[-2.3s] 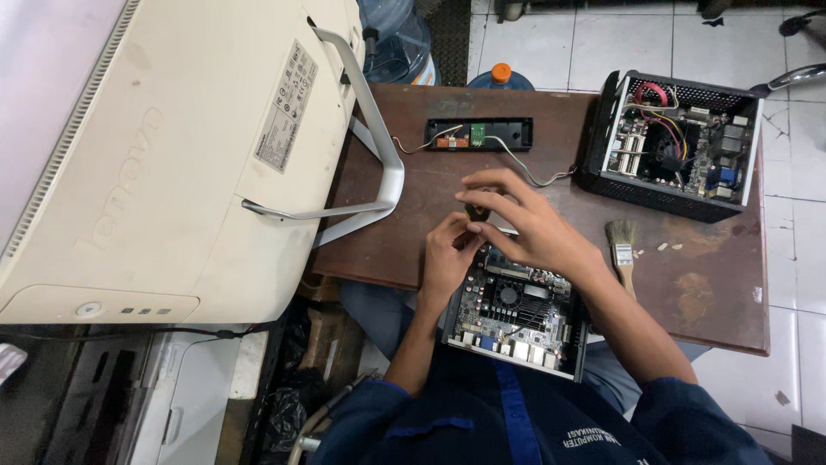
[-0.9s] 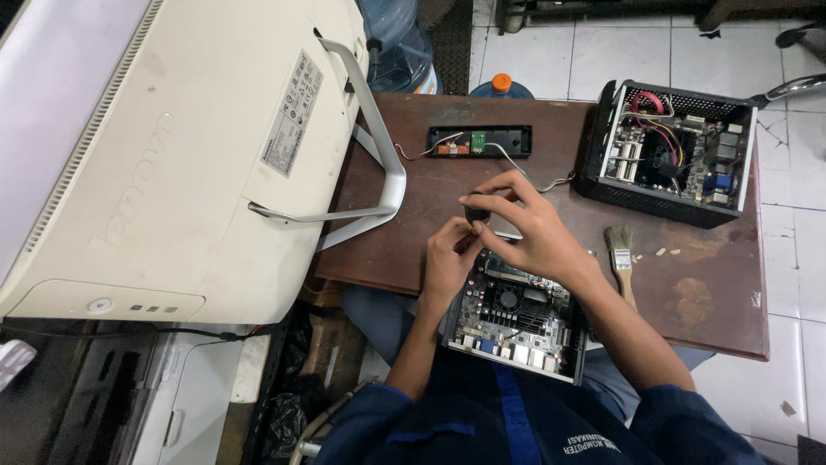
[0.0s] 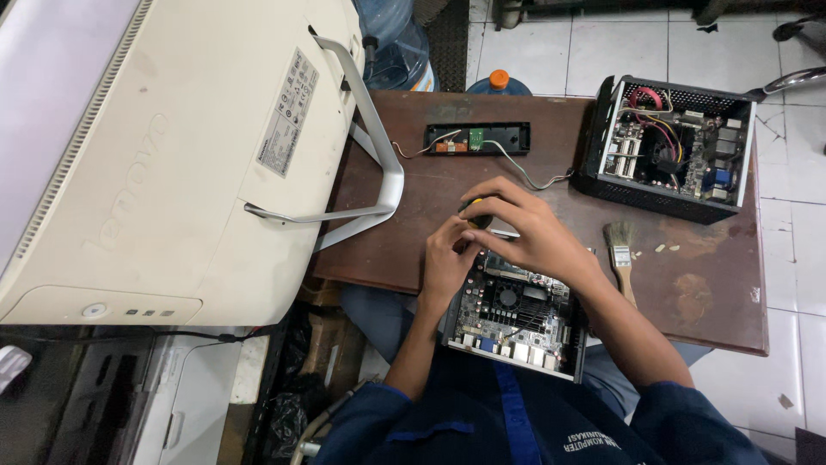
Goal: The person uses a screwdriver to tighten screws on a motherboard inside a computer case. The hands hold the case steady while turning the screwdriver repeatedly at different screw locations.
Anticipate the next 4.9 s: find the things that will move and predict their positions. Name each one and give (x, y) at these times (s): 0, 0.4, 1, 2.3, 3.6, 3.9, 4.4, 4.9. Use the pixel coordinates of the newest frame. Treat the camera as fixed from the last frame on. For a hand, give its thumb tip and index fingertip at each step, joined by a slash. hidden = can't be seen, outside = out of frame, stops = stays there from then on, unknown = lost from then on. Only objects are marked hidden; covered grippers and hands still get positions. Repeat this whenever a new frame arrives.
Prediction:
yellow and black screwdriver: (476, 216) (481, 216) (481, 214) (483, 214) (492, 220) (500, 220) (523, 220) (534, 225)
left hand: (481, 229)/(475, 236) (486, 231)/(481, 232) (490, 232)/(483, 229) (484, 232)/(478, 230) (487, 236)/(484, 226) (490, 238)/(486, 228) (503, 248)/(490, 228) (499, 245)/(493, 231)
right hand: (468, 234)/(461, 220) (479, 223)/(465, 199) (493, 215)/(468, 210) (484, 223)/(472, 198) (497, 224)/(487, 205) (504, 226)/(494, 207) (538, 223)/(536, 201) (548, 231)/(549, 208)

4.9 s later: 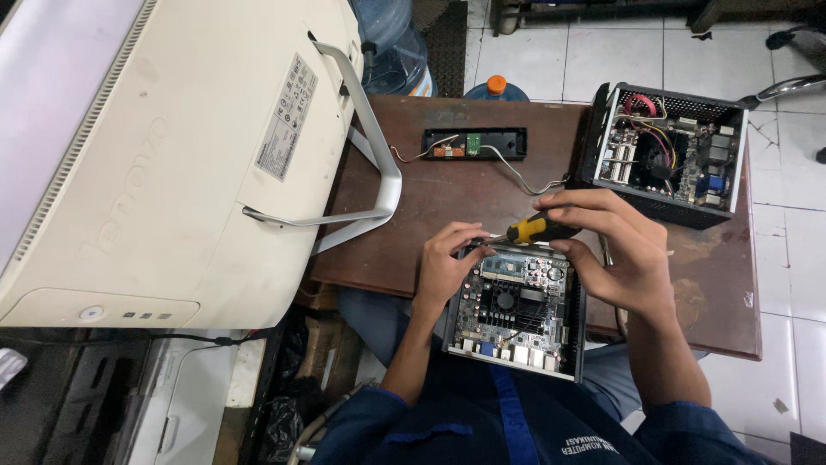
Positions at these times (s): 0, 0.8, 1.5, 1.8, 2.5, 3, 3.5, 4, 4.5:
yellow and black screwdriver: (529, 230) (533, 228) (580, 234) (587, 234) (592, 234) (592, 239) (597, 238) (600, 239) (577, 236)
left hand: (495, 249)/(490, 236) (485, 241)/(490, 238) (446, 215)/(454, 208) (451, 218)/(454, 212) (464, 233)/(472, 222) (463, 231)/(473, 233) (460, 236)/(465, 238) (442, 237)/(443, 250) (421, 267)/(432, 279)
right hand: (543, 236)/(544, 213) (548, 235)/(550, 216) (614, 246)/(634, 227) (617, 246)/(635, 228) (629, 245)/(648, 226) (616, 251)/(635, 231) (620, 248)/(640, 231) (619, 249)/(639, 235) (590, 241)/(605, 234)

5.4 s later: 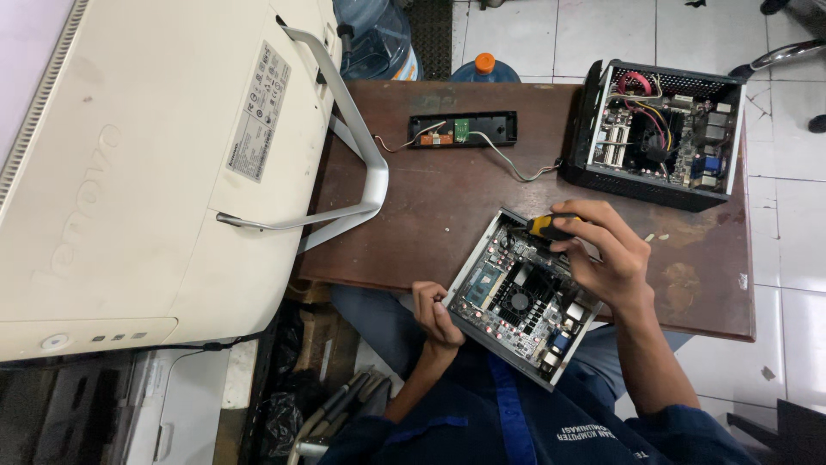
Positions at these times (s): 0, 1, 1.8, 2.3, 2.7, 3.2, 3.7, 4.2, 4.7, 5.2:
yellow and black screwdriver: (545, 226) (533, 226) (530, 219) (529, 217) (527, 216) (522, 204) (515, 202) stops
shallow computer case with motherboard: (527, 298) (522, 302) (523, 303) (523, 302) (523, 301) (524, 298) (524, 295) (525, 293) (523, 295) (542, 290)
left hand: (438, 304)/(447, 300) (487, 241)/(492, 228) (513, 224)/(531, 211) (513, 223)/(531, 211) (513, 223)/(528, 210) (508, 221)/(518, 205) (506, 221)/(514, 216) (507, 221)/(517, 214) (507, 222)/(511, 215) (506, 222)/(510, 218)
right hand: (554, 227)/(552, 225) (549, 225)/(535, 226) (531, 220)/(528, 213) (530, 221)/(530, 209) (528, 217)/(528, 207) (520, 204)/(513, 189) (508, 211)/(512, 189) (511, 209)/(509, 194) stops

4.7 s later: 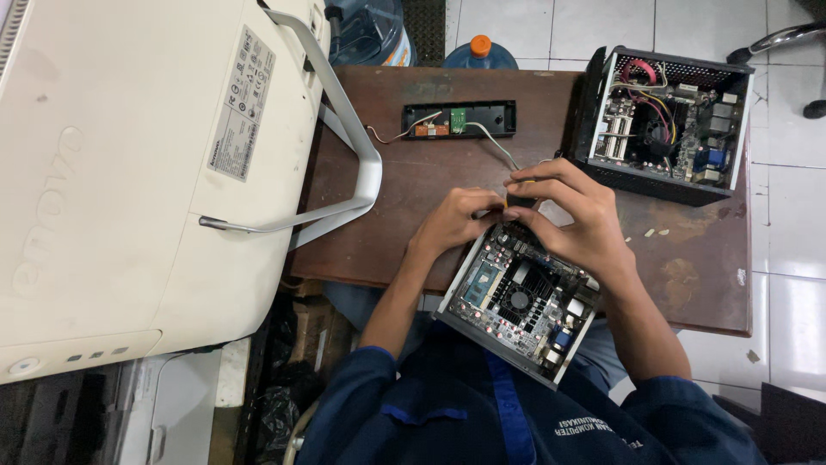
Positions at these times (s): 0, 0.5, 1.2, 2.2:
shallow computer case with motherboard: (524, 297) (543, 292) (546, 291) (536, 289)
right hand: (506, 209)/(507, 191) (508, 209)/(506, 193) (511, 212)/(507, 197) (516, 211)/(501, 208)

